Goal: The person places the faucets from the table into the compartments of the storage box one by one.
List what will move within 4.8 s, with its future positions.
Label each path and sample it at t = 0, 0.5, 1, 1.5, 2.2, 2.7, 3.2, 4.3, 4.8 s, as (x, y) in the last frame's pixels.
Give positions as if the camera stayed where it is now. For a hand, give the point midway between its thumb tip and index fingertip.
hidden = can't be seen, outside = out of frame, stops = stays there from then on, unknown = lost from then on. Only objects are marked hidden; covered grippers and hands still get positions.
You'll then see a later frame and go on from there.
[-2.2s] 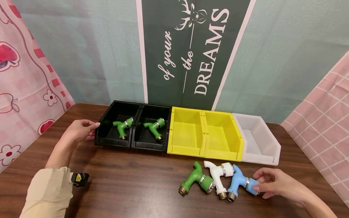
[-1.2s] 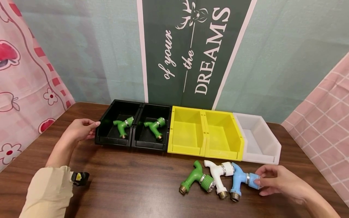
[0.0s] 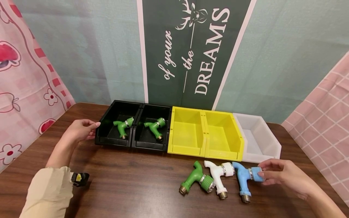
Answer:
blue plastic faucet: (244, 175) (246, 176) (253, 170) (258, 164) (265, 153) (264, 148) (261, 142) (257, 139) (256, 138)
right hand: (265, 173) (267, 172) (277, 165) (281, 158) (289, 148) (288, 141) (284, 135) (279, 133) (277, 132)

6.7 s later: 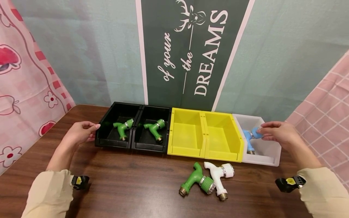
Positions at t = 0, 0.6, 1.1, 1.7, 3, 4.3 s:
right hand: (264, 128) (264, 129) (267, 129) (266, 130) (256, 141) (246, 156)

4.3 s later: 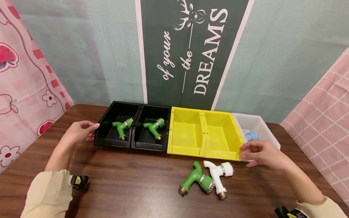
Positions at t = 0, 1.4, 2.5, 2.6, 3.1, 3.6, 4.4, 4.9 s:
white plastic faucet: (216, 173) (216, 173) (217, 173) (217, 173) (217, 173) (217, 172) (220, 174) (223, 170)
right hand: (246, 154) (234, 167) (232, 168) (232, 168) (232, 167) (233, 167) (236, 166) (240, 162)

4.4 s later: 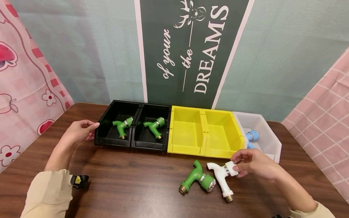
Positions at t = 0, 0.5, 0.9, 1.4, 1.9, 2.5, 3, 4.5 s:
white plastic faucet: (221, 173) (224, 169) (226, 165) (228, 161) (228, 156) (228, 146) (226, 141) (218, 128)
right hand: (237, 166) (241, 162) (244, 158) (247, 155) (247, 148) (247, 139) (244, 133) (233, 120)

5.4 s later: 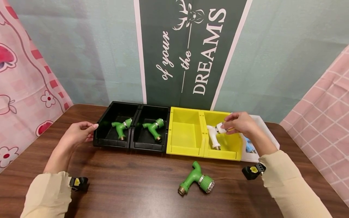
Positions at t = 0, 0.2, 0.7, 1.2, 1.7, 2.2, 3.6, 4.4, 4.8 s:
right hand: (227, 124) (226, 125) (226, 126) (229, 125) (230, 126) (232, 129) (221, 152) (216, 168) (213, 174)

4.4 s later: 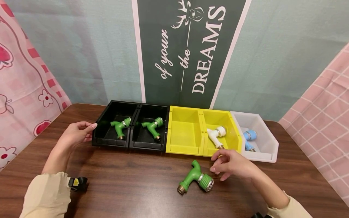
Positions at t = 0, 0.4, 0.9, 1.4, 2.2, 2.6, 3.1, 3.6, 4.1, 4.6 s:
green plastic faucet: (195, 174) (195, 174) (195, 174) (196, 173) (197, 170) (197, 168) (198, 170) (200, 173) (200, 170) (199, 163)
right hand: (216, 167) (213, 173) (211, 179) (213, 175) (215, 172) (214, 168) (215, 166) (217, 167) (217, 165) (218, 158)

